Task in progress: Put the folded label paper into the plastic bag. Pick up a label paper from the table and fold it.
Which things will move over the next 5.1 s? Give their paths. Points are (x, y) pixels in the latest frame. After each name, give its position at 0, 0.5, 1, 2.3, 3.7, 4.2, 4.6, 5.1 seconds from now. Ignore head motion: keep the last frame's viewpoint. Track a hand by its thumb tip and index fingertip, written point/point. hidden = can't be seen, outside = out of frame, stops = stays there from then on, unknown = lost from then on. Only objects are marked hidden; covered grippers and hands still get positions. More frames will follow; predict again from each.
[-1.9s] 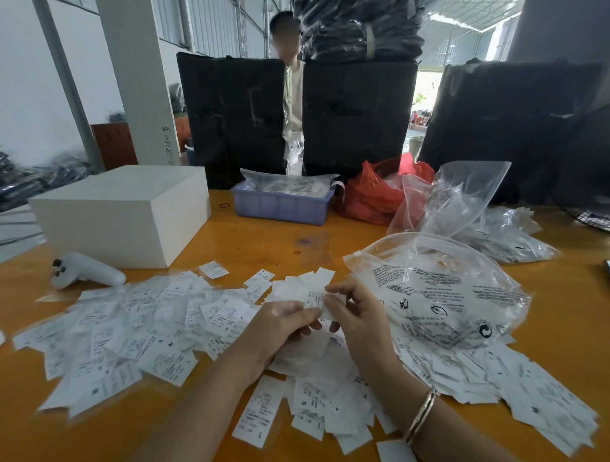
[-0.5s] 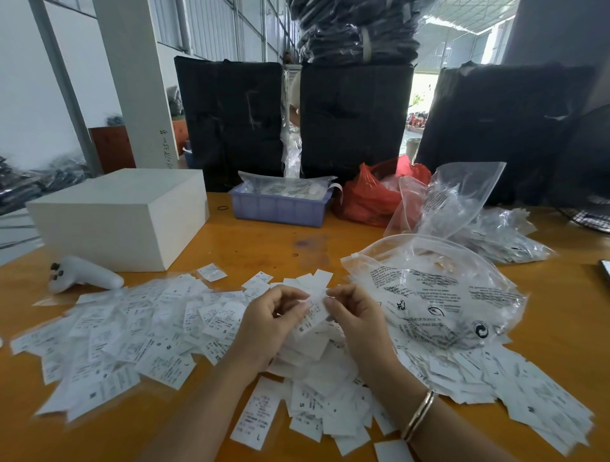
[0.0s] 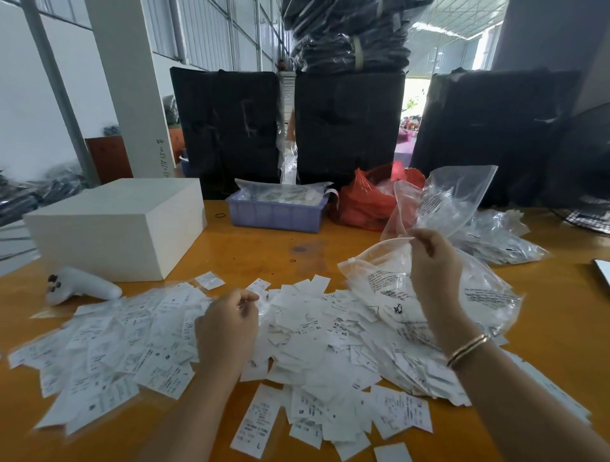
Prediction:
white printed label: hidden hidden hidden hidden (325, 307) (322, 305) (321, 310) (349, 290)
left hand: (251, 297)/(257, 294) (267, 308)/(272, 302) (276, 307)/(283, 304) (292, 300)/(291, 311) (286, 301)/(289, 307) (276, 313)/(281, 306) (281, 304)/(287, 299) (288, 309)/(289, 301)
right hand: (416, 241)/(406, 231) (418, 287)/(421, 291) (415, 249)/(417, 255) (341, 291)/(335, 286) (334, 302)/(331, 304) (337, 308)/(333, 298) (339, 307)/(333, 305) (368, 286)/(357, 303)

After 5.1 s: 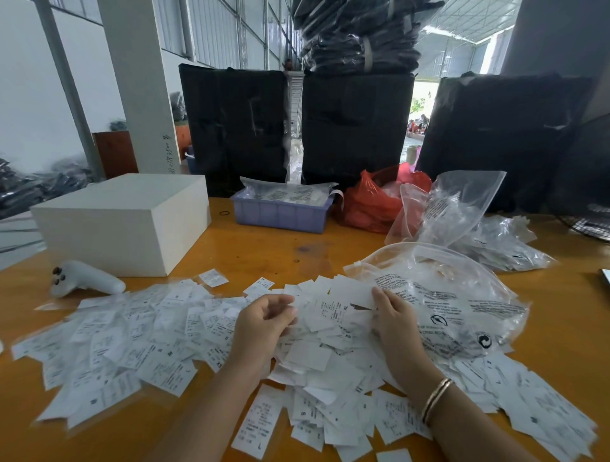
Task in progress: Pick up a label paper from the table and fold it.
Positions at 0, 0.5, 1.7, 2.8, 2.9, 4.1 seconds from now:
small clear plastic bag: (297, 306) (296, 311) (303, 318) (289, 301) (291, 301) (298, 301)
white printed label: hidden hidden (332, 320) (348, 281) (345, 282) (334, 292)
left hand: (292, 309)/(293, 301) (287, 306)/(289, 306) (309, 314)/(308, 322) (295, 305)/(297, 287) (297, 306)/(298, 288) (296, 298)/(300, 295)
right hand: (373, 288)/(361, 306) (347, 304)/(349, 299) (344, 310)/(327, 298) (359, 288)/(367, 315) (355, 289)/(358, 315) (343, 295)/(346, 300)

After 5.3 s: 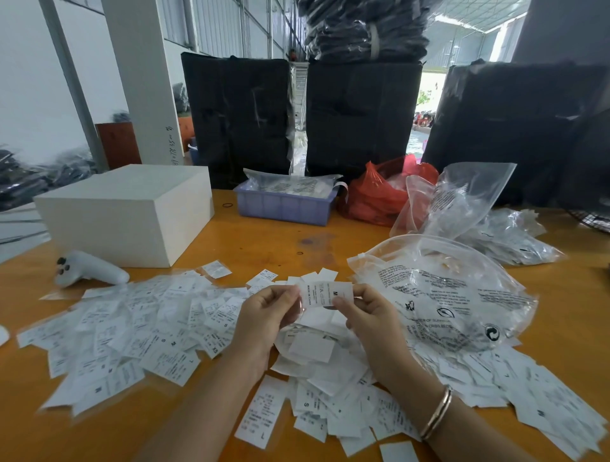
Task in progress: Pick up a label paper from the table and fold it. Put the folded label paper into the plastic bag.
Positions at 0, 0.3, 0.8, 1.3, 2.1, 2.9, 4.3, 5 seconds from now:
small clear plastic bag: (301, 296) (296, 302) (310, 309) (315, 299) hidden hidden hidden hidden
white printed label: (329, 293) (319, 303) (321, 304) (319, 296) hidden (228, 317) stops
white printed label: hidden hidden hidden hidden hidden hidden (352, 295) (334, 332)
small clear plastic bag: hidden hidden hidden hidden hidden (322, 317) (308, 307) (302, 312)
left hand: (295, 287)/(301, 293) (295, 287)/(296, 291) (317, 309)/(320, 303) (316, 306)/(316, 303) (257, 292)/(252, 272) (319, 311)/(321, 311) (300, 290)/(302, 292) (315, 306)/(315, 291)
right hand: (333, 298)/(334, 296) (326, 305)/(327, 302) (330, 299)/(325, 301) (328, 299)/(329, 280) (363, 309)/(345, 294) (333, 309)/(328, 282) (353, 290)/(343, 279) (323, 314)/(328, 304)

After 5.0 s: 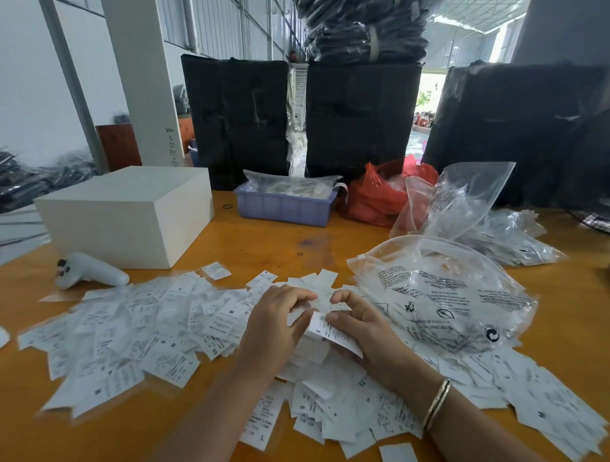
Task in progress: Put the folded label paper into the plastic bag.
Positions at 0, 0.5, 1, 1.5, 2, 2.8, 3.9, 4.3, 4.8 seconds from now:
white printed label: (334, 333) (339, 325) (343, 325) (336, 298) (340, 299) (339, 306) (343, 301) (342, 304) (339, 310)
small clear plastic bag: (302, 313) (305, 316) (306, 314) (308, 312) (312, 318) stops
left hand: (315, 307)/(314, 292) (314, 316)/(320, 302) (328, 315)/(329, 311) (327, 309)/(318, 314) (315, 297)/(322, 307) (317, 299)/(321, 301) (316, 302)/(323, 293) (312, 297)/(317, 294) (319, 302)/(324, 294)
right hand: (323, 315)/(328, 305) (332, 306)/(337, 296) (336, 297)/(336, 294) (329, 302)/(333, 301) (336, 303)/(339, 303) (332, 310)/(331, 311) (332, 306)/(333, 307) (333, 310)/(333, 312) (328, 312)/(334, 321)

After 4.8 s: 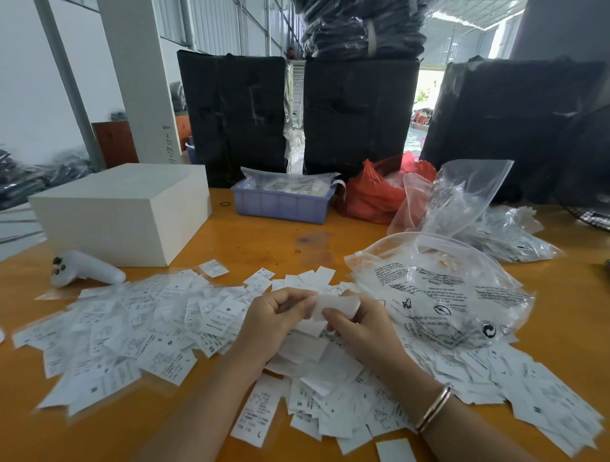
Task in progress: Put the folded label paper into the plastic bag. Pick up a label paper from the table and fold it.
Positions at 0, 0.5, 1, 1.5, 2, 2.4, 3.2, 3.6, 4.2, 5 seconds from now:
white printed label: (335, 307) (316, 306) (301, 307) (320, 314) (235, 293) hidden hidden hidden hidden hidden
small clear plastic bag: (311, 319) (311, 315) (306, 314) (316, 316) (232, 295) hidden hidden hidden hidden hidden
left hand: (316, 299)/(321, 291) (323, 308)/(326, 303) (317, 302)/(321, 303) (306, 305)/(323, 291) (232, 296)/(227, 274) (283, 306)/(296, 300) (302, 314)/(315, 312) (303, 316)/(315, 315) (311, 295)/(320, 284) (296, 292)/(306, 292)
right hand: (325, 309)/(331, 318) (326, 304)/(328, 307) (317, 315)/(315, 309) (334, 305)/(331, 303) (444, 247)/(431, 233) (426, 287)/(435, 290) (443, 261)/(444, 281) (425, 279)/(433, 289) (337, 280)/(332, 287) (340, 306)/(339, 324)

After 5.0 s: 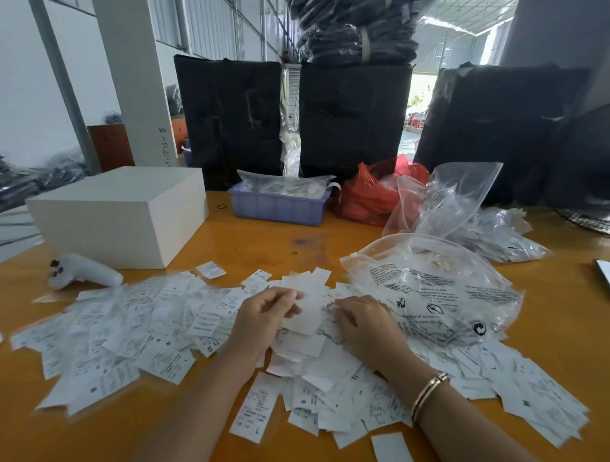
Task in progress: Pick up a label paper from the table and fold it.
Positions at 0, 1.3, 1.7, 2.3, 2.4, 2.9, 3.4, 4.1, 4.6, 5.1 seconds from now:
white printed label: hidden (314, 314) (320, 309) (328, 304) (337, 284) (335, 289) (336, 297) (339, 297) (325, 294) (311, 306)
small clear plastic bag: (287, 296) (275, 288) (279, 292) (275, 292) (272, 290) (278, 296) (277, 295) (283, 297) (297, 307) (299, 311)
left hand: (292, 293)/(302, 292) (282, 285)/(284, 279) (294, 292)/(294, 284) (292, 293)/(291, 283) (289, 291)/(287, 281) (301, 295)/(300, 290) (295, 285)/(305, 297) (300, 290)/(309, 297) (322, 309)/(323, 296) (309, 299)/(312, 293)
right hand: (335, 306)/(335, 324) (325, 307)/(315, 303) (333, 302)/(322, 298) (326, 302)/(327, 310) (334, 298)/(338, 301) (330, 298)/(336, 313) (331, 302)/(328, 303) (335, 302)/(331, 305) (320, 299)/(327, 320) (328, 299)/(326, 302)

